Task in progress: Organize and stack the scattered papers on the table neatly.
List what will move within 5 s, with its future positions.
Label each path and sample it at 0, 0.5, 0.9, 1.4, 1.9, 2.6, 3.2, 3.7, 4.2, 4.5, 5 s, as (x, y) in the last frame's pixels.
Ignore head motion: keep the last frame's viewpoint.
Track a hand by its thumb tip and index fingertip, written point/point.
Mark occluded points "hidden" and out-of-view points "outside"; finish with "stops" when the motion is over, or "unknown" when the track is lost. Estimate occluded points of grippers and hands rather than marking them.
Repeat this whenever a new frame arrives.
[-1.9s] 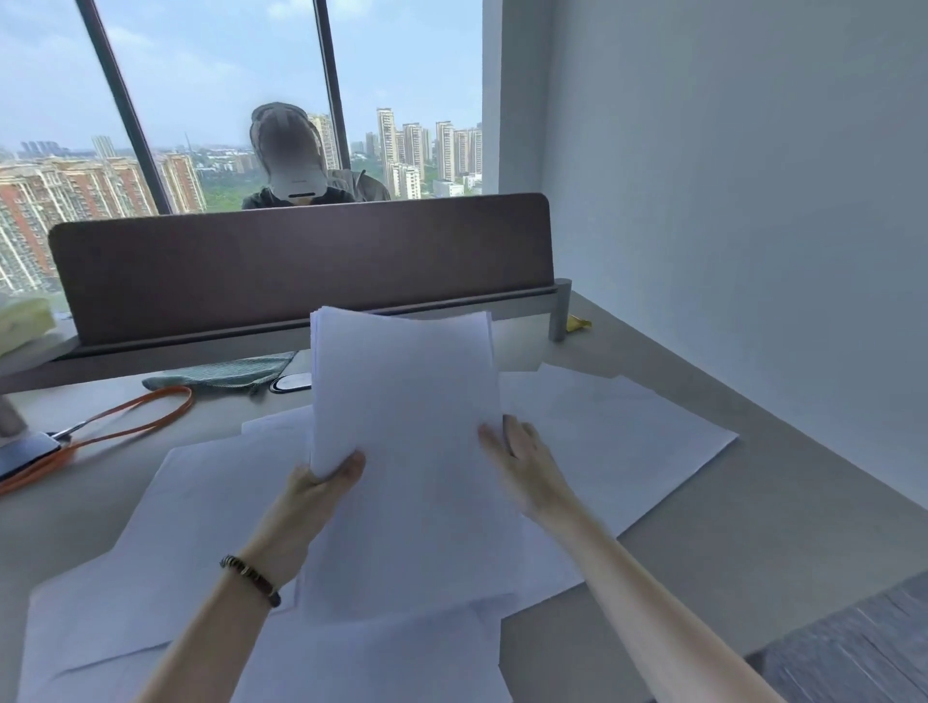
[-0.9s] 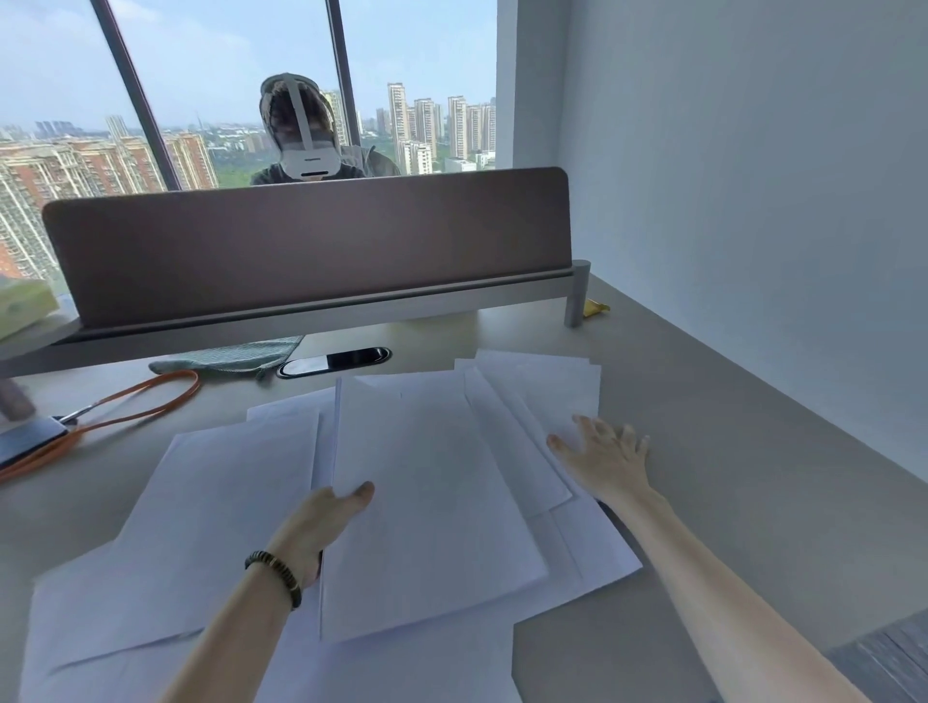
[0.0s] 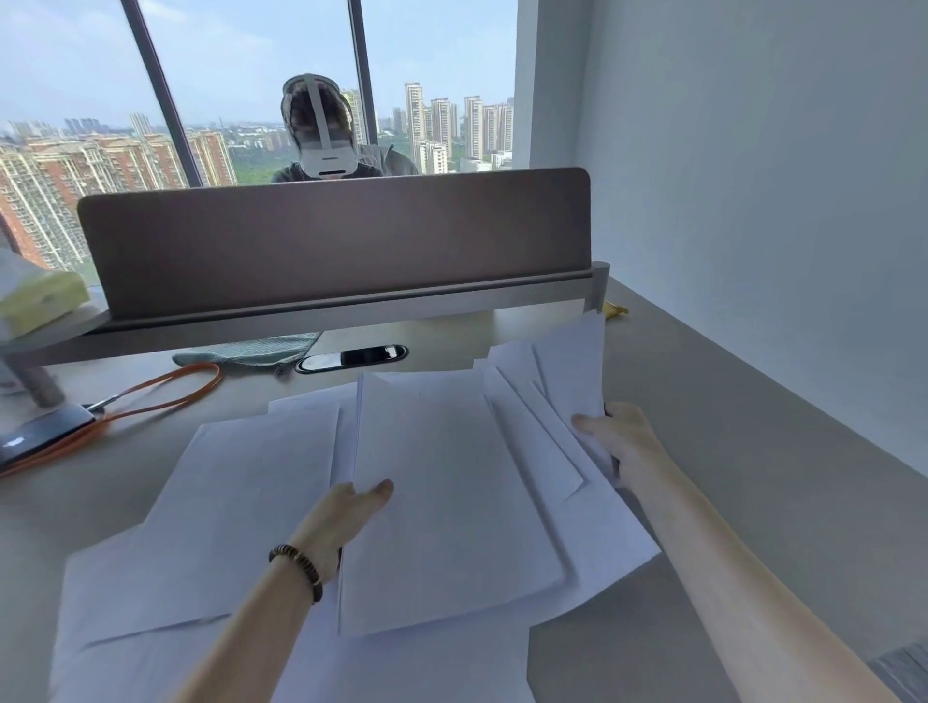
stack of white paper: (444, 493) (441, 495) (429, 499) (439, 479) (425, 411) (421, 415) (409, 404) (392, 490) (400, 489) (403, 491) (395, 489)
bunch of loose white sheets: (563, 413) (563, 344) (484, 490) hidden hidden hidden hidden hidden hidden hidden hidden
bunch of loose white sheets: (563, 496) (563, 496) (563, 496) (563, 496) (563, 496) (563, 496) (563, 496) (528, 501) stops
left hand: (395, 477)/(378, 495) (386, 477)/(389, 491) (376, 450)/(392, 476) (399, 482)/(390, 467) (384, 463)/(386, 433) (367, 458)/(373, 424) (371, 447)/(377, 442) (344, 489)/(354, 500) (349, 488)/(356, 502) (352, 490)/(361, 501) (346, 484)/(355, 496)
right hand: (573, 427)/(572, 426) (581, 308)/(569, 299) (543, 477)/(543, 460) (508, 468)/(507, 465) (513, 423)/(518, 433) (522, 418)/(508, 428) (496, 437)/(479, 409) (537, 466)/(567, 453) (535, 467)/(553, 453) (522, 462)/(536, 452) (529, 464)/(541, 447)

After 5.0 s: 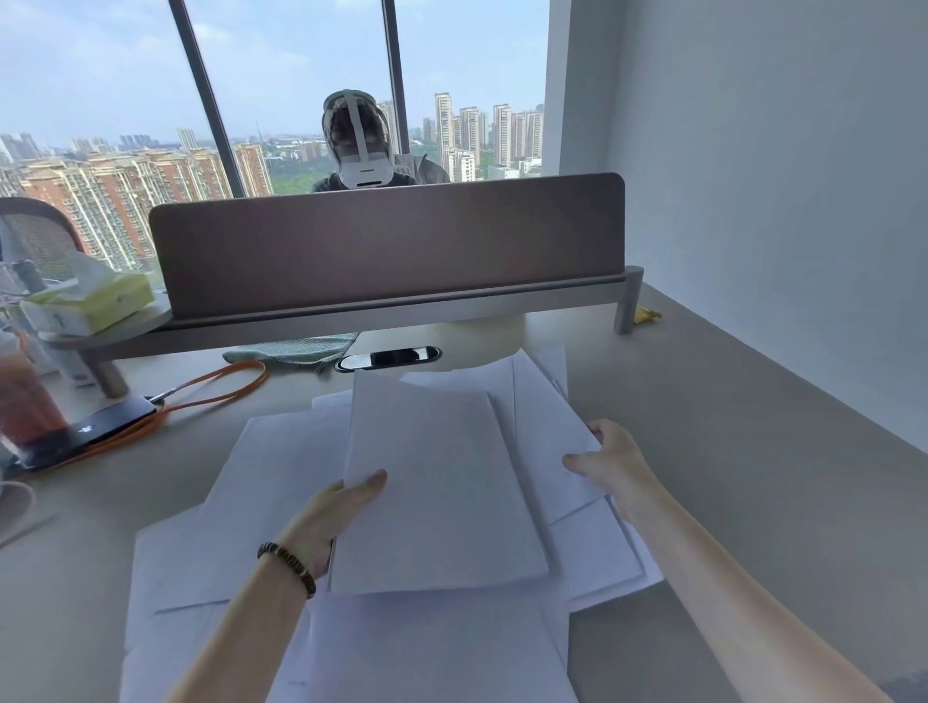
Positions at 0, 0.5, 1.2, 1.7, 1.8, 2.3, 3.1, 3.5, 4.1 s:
stack of white paper: (432, 481) (433, 481) (435, 497) (400, 500) (405, 502) (432, 511) (464, 513) (466, 519) (459, 521)
bunch of loose white sheets: (563, 486) (571, 487) (569, 449) (500, 444) (467, 457) (474, 511) hidden hidden hidden
right hand: (563, 462)/(574, 446) (587, 454)/(595, 452) (568, 384)/(569, 391) (573, 302)/(551, 295) (567, 328)/(550, 323) (551, 450)/(556, 476) (517, 463)/(523, 478) (519, 495)/(511, 466) (520, 472)/(536, 494)

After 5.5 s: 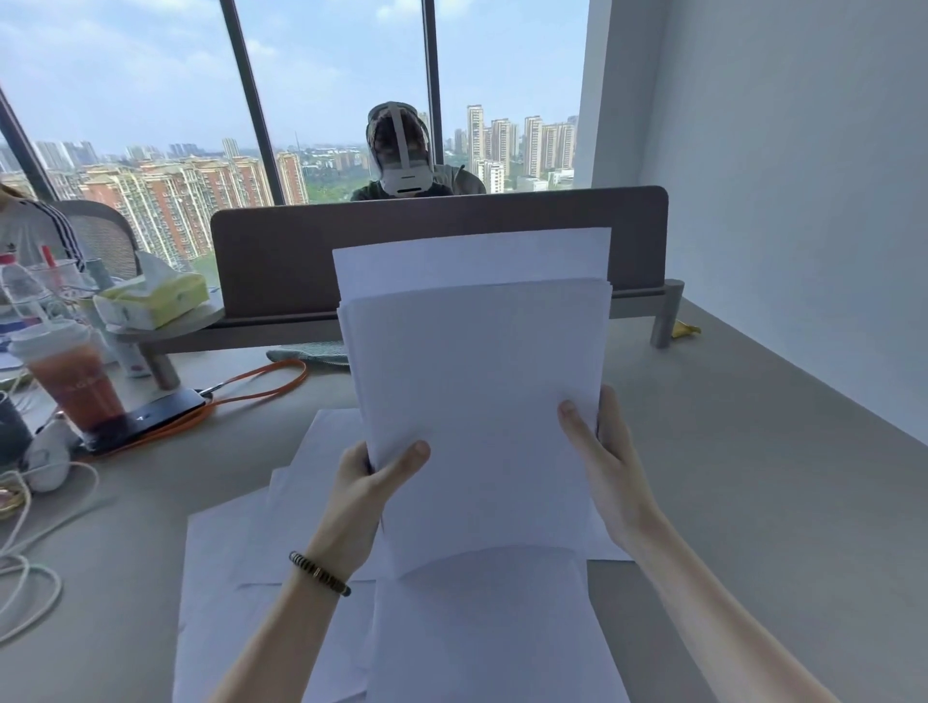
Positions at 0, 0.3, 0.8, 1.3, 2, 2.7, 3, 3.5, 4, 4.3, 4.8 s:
stack of white paper: (481, 413) (481, 396) (478, 406) (477, 408) (428, 467) (435, 489) (442, 490) (445, 491) (420, 476) (411, 504) (427, 507)
bunch of loose white sheets: (500, 609) (500, 609) (500, 609) (500, 609) (547, 540) (551, 551) (557, 547) (559, 543) (554, 538) (549, 539) (541, 538)
left hand: (430, 447)/(440, 426) (440, 434)/(443, 417) (447, 444)/(448, 426) (428, 445)/(438, 429) (376, 469)/(387, 476) (386, 481)/(387, 492) (397, 482)/(397, 493) (402, 482)/(399, 495) (375, 468)/(380, 474) (366, 493)/(371, 496) (377, 494)/(381, 499)
right hand: (564, 402)/(554, 387) (558, 397)/(552, 374) (551, 400)/(545, 375) (558, 407)/(548, 393) (539, 454)/(553, 452) (542, 506)/(586, 474) (548, 497)/(579, 448) (546, 503)/(574, 508) (576, 458)/(594, 486) (558, 460)/(587, 489) (529, 482)/(531, 469)

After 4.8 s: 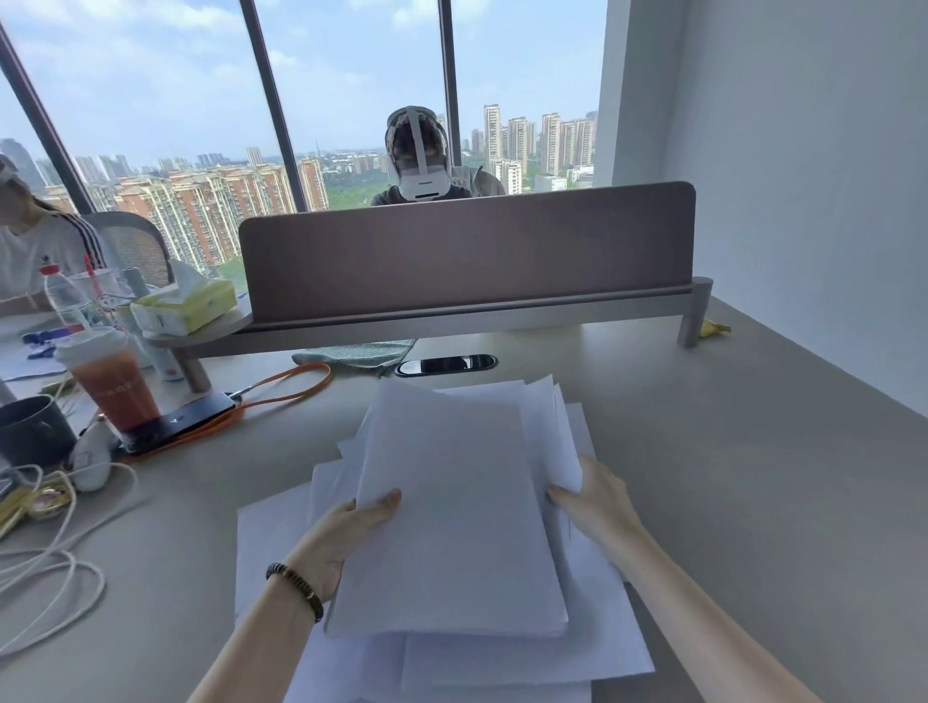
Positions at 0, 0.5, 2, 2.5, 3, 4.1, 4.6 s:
stack of white paper: (452, 510) (431, 509) (431, 511) (421, 513) (383, 530) (406, 509) (492, 504)
bunch of loose white sheets: (568, 544) (561, 539) (572, 481) (573, 419) (518, 445) (531, 523) hidden
left hand: (403, 496)/(407, 502) (387, 495)/(392, 503) (391, 499)/(394, 510) (387, 493)/(393, 506) (388, 476)/(390, 487) (400, 505)/(397, 499) (388, 461)/(414, 478)
right hand: (555, 486)/(557, 473) (587, 476)/(601, 494) (572, 417)/(578, 412) (599, 333)/(593, 326) (571, 360)/(554, 363) (585, 476)/(573, 465) (557, 461)/(547, 457)

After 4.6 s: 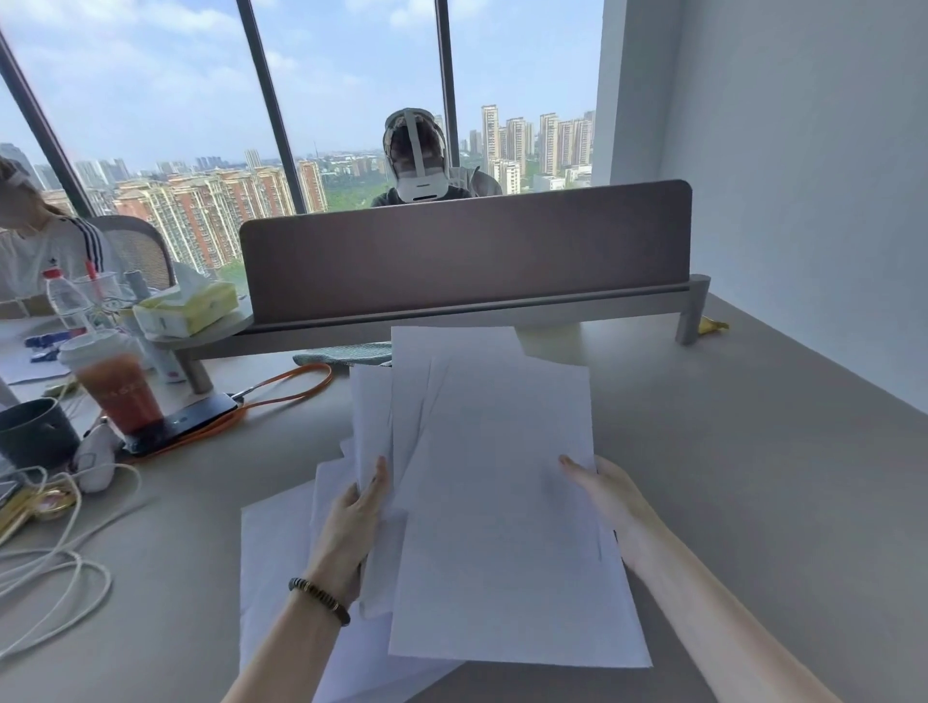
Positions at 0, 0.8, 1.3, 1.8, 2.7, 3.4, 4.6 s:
stack of white paper: (493, 500) (498, 375) (492, 399) (503, 396) (492, 381) (492, 406) (348, 529)
bunch of loose white sheets: (304, 565) (304, 565) (304, 565) (304, 565) (304, 565) (304, 565) (457, 508)
left hand: (390, 458)/(415, 475) (434, 454)/(437, 422) (438, 425)/(433, 398) (435, 388)/(431, 362) (452, 384)/(441, 368) (450, 402)/(442, 384) (288, 514)/(301, 525)
right hand: (557, 457)/(546, 454) (564, 399)/(560, 368) (580, 384)/(574, 354) (602, 354)/(587, 332) (570, 351)/(566, 324) (557, 366)/(554, 339) (473, 498)/(518, 477)

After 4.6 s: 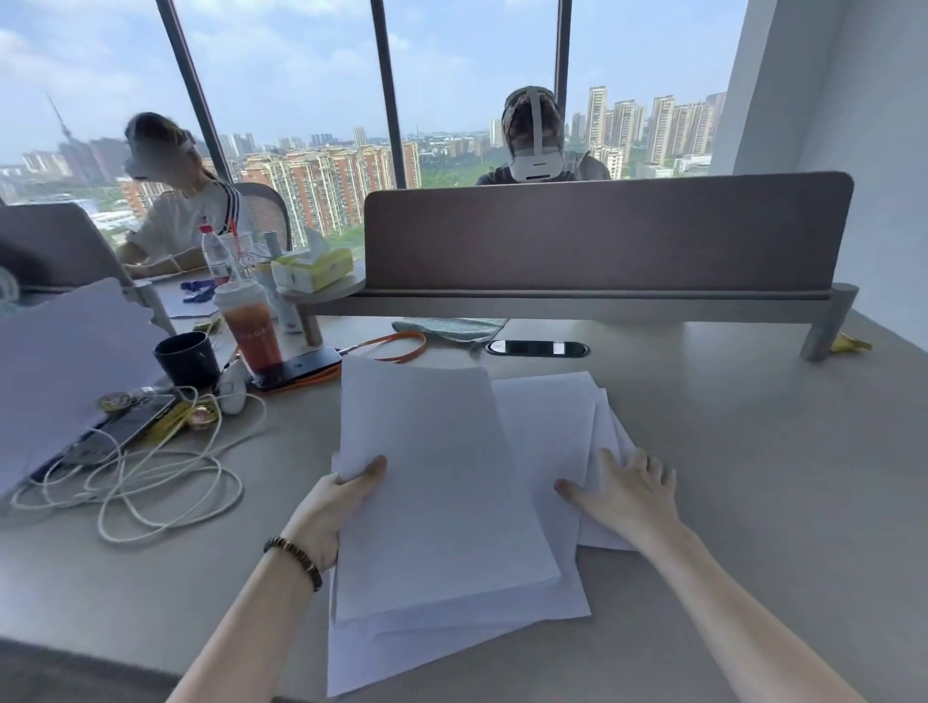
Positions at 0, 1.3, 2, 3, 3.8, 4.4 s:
stack of white paper: (438, 486) (414, 496) (419, 498) (421, 519) (442, 498) (475, 516)
bunch of loose white sheets: (544, 486) (535, 496) (537, 501) (536, 531) (531, 554) (483, 627)
left hand: (389, 461)/(397, 474) (366, 470)/(372, 480) (373, 470)/(381, 479) (379, 475)/(384, 481) (409, 468)/(412, 471) (440, 472)/(432, 480)
right hand: (557, 481)/(603, 470) (604, 460)/(607, 453) (606, 457)/(615, 459) (593, 483)/(582, 491) (591, 493)/(595, 509) (531, 497)/(539, 479)

